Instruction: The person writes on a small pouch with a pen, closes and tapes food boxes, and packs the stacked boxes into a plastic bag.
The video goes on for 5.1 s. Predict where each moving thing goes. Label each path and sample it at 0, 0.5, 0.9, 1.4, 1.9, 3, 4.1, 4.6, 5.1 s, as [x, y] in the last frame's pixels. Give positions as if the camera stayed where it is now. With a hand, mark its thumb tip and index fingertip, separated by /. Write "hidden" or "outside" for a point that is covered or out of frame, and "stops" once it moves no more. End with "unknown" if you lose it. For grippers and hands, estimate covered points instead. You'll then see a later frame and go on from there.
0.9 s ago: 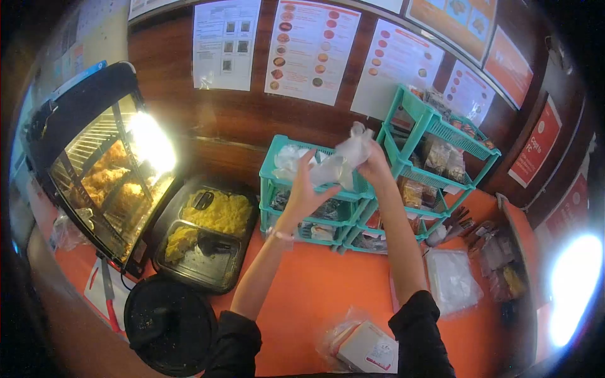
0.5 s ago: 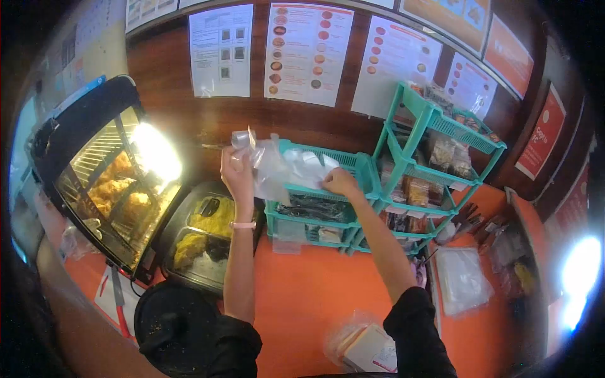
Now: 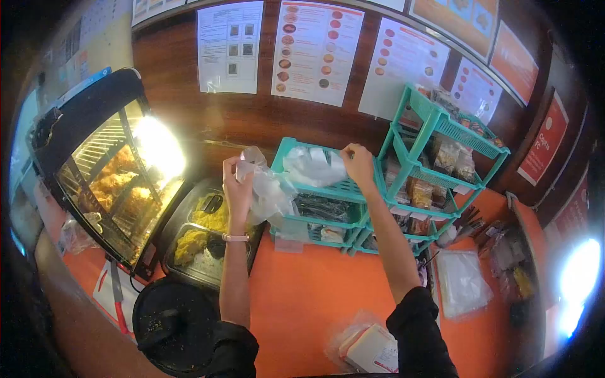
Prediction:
clear plastic glove: [268, 189] [285, 206] [305, 180] [368, 184] [400, 191] [358, 316] hidden hidden hidden
clear plastic glove: [321, 165] [323, 156] [356, 158] [382, 178] [412, 195] [361, 321] hidden hidden hidden
pile of whitish plastic gloves: [308, 165] [308, 165] [308, 165] [308, 165] [331, 149] [317, 180] [322, 164] stops
left hand: [248, 170]/[240, 157] [274, 173]/[264, 165] [293, 161]/[287, 153] [376, 163]/[374, 143] [327, 167]/[336, 159] [353, 324]/[362, 295] [314, 170]/[314, 161] [330, 170]/[331, 166] [434, 267]/[434, 250]
right hand: [341, 152]/[345, 153] [346, 153]/[350, 152] [381, 139]/[378, 139] [388, 170]/[390, 155] [425, 179]/[427, 169] [378, 356]/[371, 341] [382, 359]/[369, 339] [397, 359]/[380, 335] [423, 261]/[444, 232]

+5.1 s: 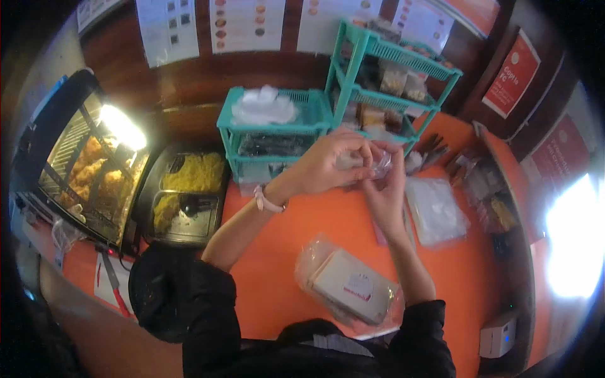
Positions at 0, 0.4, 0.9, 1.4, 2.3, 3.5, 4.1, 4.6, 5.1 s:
stacked white food boxes in a clear plastic bag: [352, 286] [350, 294] [353, 289] [352, 293] [367, 272] [355, 289] [349, 289] stops
small clear plastic pouch: [369, 164] [310, 244] hidden hidden hidden hidden hidden hidden hidden
thin white tie: hidden hidden hidden hidden hidden [398, 273] [366, 275] [360, 276] [367, 273]
left hand: [366, 172]/[364, 155] [307, 240]/[304, 222] [327, 248]/[332, 239] [375, 302]/[370, 286] [377, 270]/[364, 264] [330, 288]/[327, 269] [340, 283]/[346, 276] [342, 285]/[340, 281] [367, 275]/[362, 270]
right hand: [357, 169]/[376, 139] [319, 271]/[315, 268] [388, 306]/[371, 290] [379, 296]/[379, 287] [417, 152]/[420, 153] [403, 271]/[400, 271] [377, 276]/[372, 275] [373, 274]/[372, 270] [372, 275]/[366, 271]

